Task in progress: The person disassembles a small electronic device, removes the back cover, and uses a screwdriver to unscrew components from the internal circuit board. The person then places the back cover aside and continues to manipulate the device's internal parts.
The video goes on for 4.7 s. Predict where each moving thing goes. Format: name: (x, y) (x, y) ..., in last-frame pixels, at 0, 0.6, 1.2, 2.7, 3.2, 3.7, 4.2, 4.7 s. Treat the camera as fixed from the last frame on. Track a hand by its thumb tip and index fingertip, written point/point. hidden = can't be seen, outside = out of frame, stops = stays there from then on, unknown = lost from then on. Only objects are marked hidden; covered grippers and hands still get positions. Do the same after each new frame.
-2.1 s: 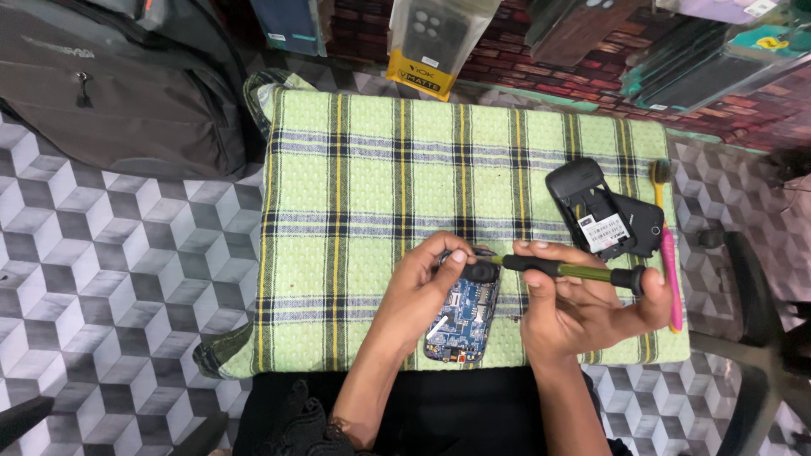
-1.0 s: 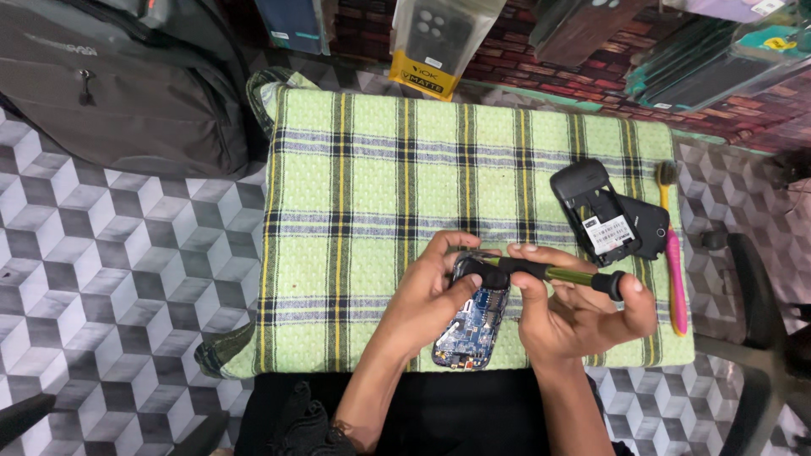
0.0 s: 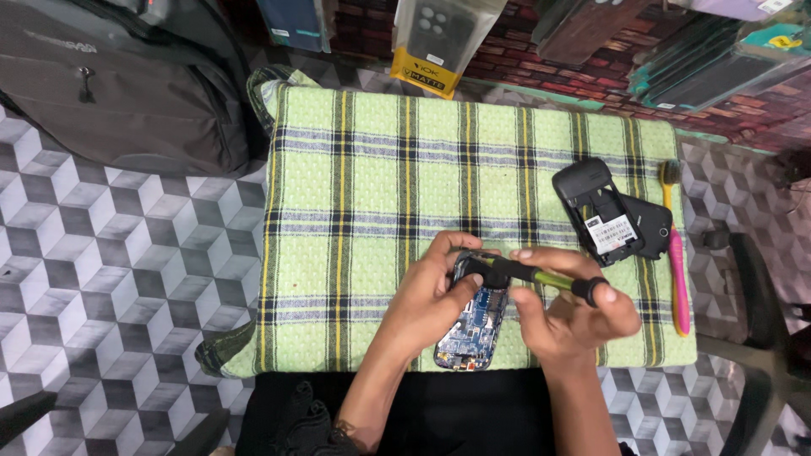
green and black screwdriver: (539, 275) (539, 286) (538, 277) (546, 274) (556, 277) (553, 278) (552, 275) (540, 280)
left hand: (475, 281)/(476, 245) (479, 282)/(481, 244) (477, 286)/(478, 249) (481, 290)/(482, 252) (487, 295)/(494, 265) (486, 295)/(492, 268) (487, 287)/(493, 259) (489, 290)/(497, 262)
right hand: (510, 282)/(587, 278) (505, 295)/(603, 295) (520, 283)/(594, 290) (524, 279)/(599, 281) (539, 293)/(632, 277) (522, 279)/(613, 284) (525, 284)/(610, 282) (511, 283)/(584, 284)

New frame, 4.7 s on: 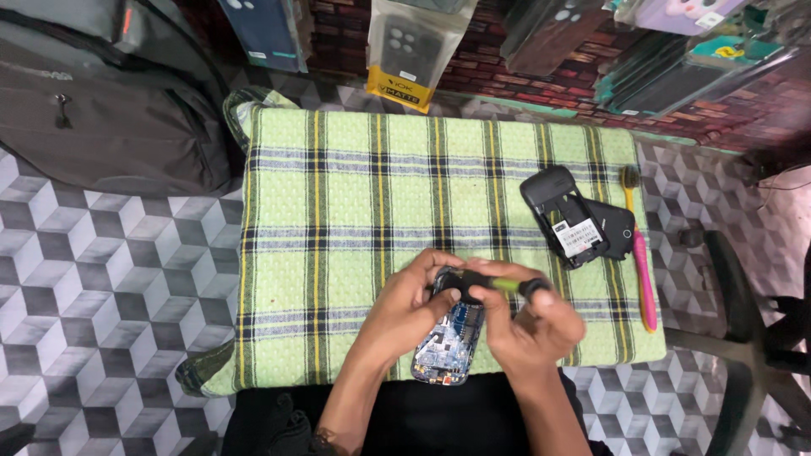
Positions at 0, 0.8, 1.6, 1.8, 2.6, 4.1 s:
phone body with blue circuit board: (450, 328) (428, 303) (416, 295) (416, 296) (426, 302) (432, 307)
green and black screwdriver: (499, 284) (624, 277) (562, 252) (558, 247) (542, 292) (533, 300)
left hand: (458, 296)/(465, 268) (427, 276)/(435, 243) (408, 260)/(411, 233) (408, 262)/(412, 235) (452, 278)/(451, 269) (451, 274)/(453, 281)
right hand: (475, 288)/(536, 285) (592, 265)/(704, 297) (536, 254)/(609, 225) (532, 252)/(598, 226) (511, 285)/(609, 300) (501, 296)/(596, 310)

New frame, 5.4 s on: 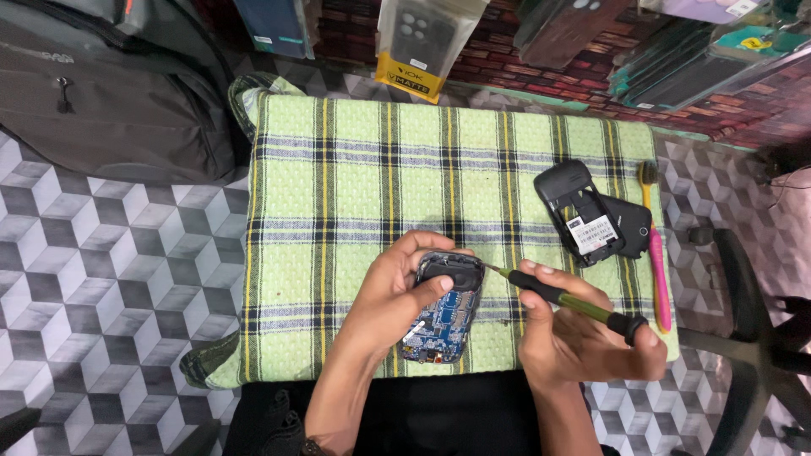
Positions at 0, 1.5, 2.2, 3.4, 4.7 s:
green and black screwdriver: (565, 300) (554, 306) (555, 306) (553, 299) (532, 294)
left hand: (451, 285)/(455, 246) (459, 271)/(464, 270) (457, 267)/(464, 264) (450, 282)/(451, 245) (452, 281)/(448, 249)
right hand: (534, 285)/(625, 318) (522, 297)/(626, 326) (524, 296)/(626, 325) (519, 294)/(611, 320) (500, 291)/(575, 308)

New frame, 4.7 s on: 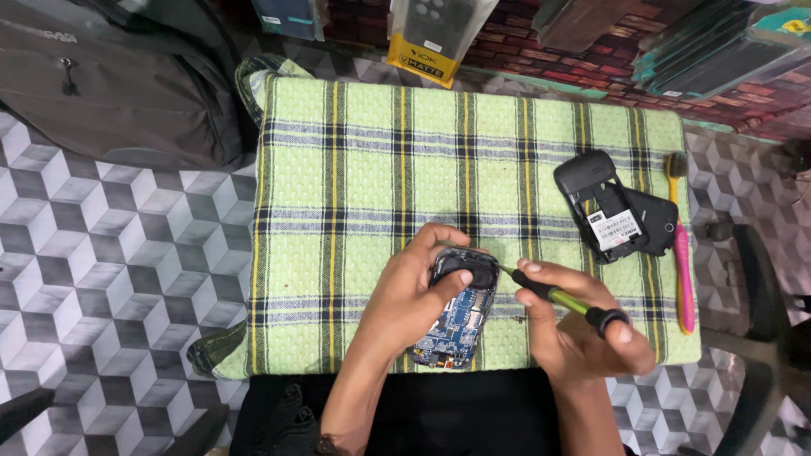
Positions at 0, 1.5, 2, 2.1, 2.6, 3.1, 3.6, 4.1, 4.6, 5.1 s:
green and black screwdriver: (558, 295) (571, 295) (556, 287) (565, 294) (565, 283) (555, 277) (567, 270) (557, 297) (580, 290) (560, 296)
right hand: (521, 290)/(608, 313) (535, 313)/(638, 317) (549, 294)/(608, 307) (538, 294)/(630, 311) (554, 282)/(628, 297) (528, 279)/(610, 288) (549, 273)/(632, 271) (523, 290)/(610, 320) (562, 292)/(655, 307) (533, 288)/(614, 313)

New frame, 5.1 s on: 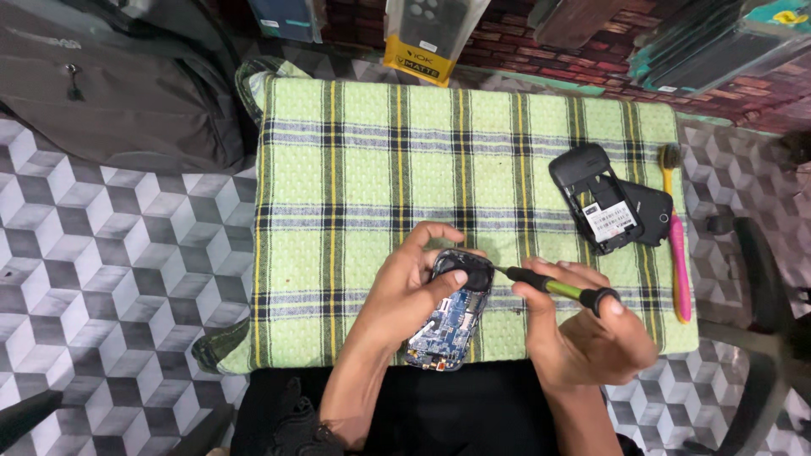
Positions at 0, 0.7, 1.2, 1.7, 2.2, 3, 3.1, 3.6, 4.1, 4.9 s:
phone body with blue circuit board: (450, 310) (447, 295) (446, 285) (448, 285) (453, 285) (460, 275) (462, 273) (491, 261) stops
green and black screwdriver: (553, 285) (576, 264) (500, 325) (492, 324) (583, 326) (573, 283) (541, 279) (551, 280) stops
left hand: (464, 279)/(464, 239) (456, 258)/(452, 225) (446, 247)/(441, 216) (447, 246)/(443, 216) (449, 295)/(436, 200) (444, 297)/(455, 190) (442, 298)/(456, 192) (463, 275)/(472, 236) (445, 282)/(469, 251) (453, 274)/(474, 241)
right hand: (527, 279)/(604, 299) (537, 262)/(648, 272) (466, 330)/(533, 308) (455, 331)/(524, 310) (557, 305)/(647, 295) (561, 259)/(596, 216) (518, 259)/(541, 225) (519, 258)/(513, 270) (517, 260)/(522, 267) (519, 259)/(522, 263)

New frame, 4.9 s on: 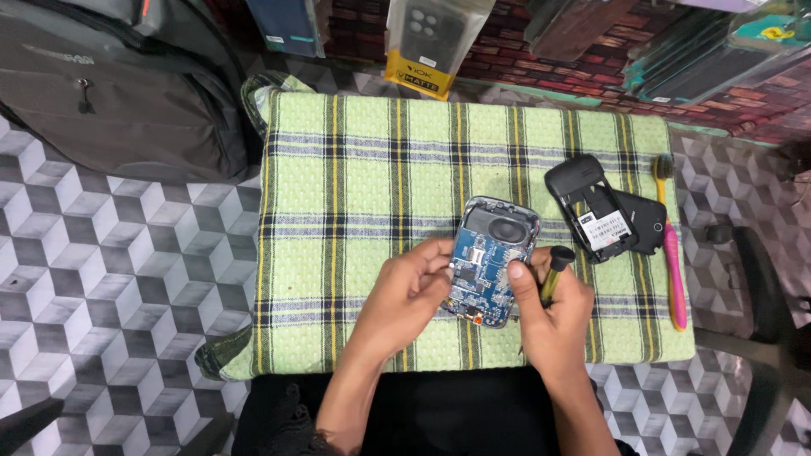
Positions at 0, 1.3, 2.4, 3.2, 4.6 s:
phone body with blue circuit board: (489, 261) (482, 265) (438, 273) (418, 256) (448, 276)
green and black screwdriver: (546, 290) (539, 282) (626, 237) (454, 298) (508, 266)
black phone rear housing with white label: (590, 208) (590, 208) (583, 207) (424, 257) (451, 273)
left hand: (449, 278)/(470, 247) (448, 279)/(463, 257) (438, 240)/(445, 235) (369, 214)/(419, 217) (444, 246)/(450, 234)
right hand: (513, 264)/(516, 268) (506, 261)/(507, 274) (563, 242)/(637, 213) (405, 296)/(456, 239) (481, 250)/(477, 255)

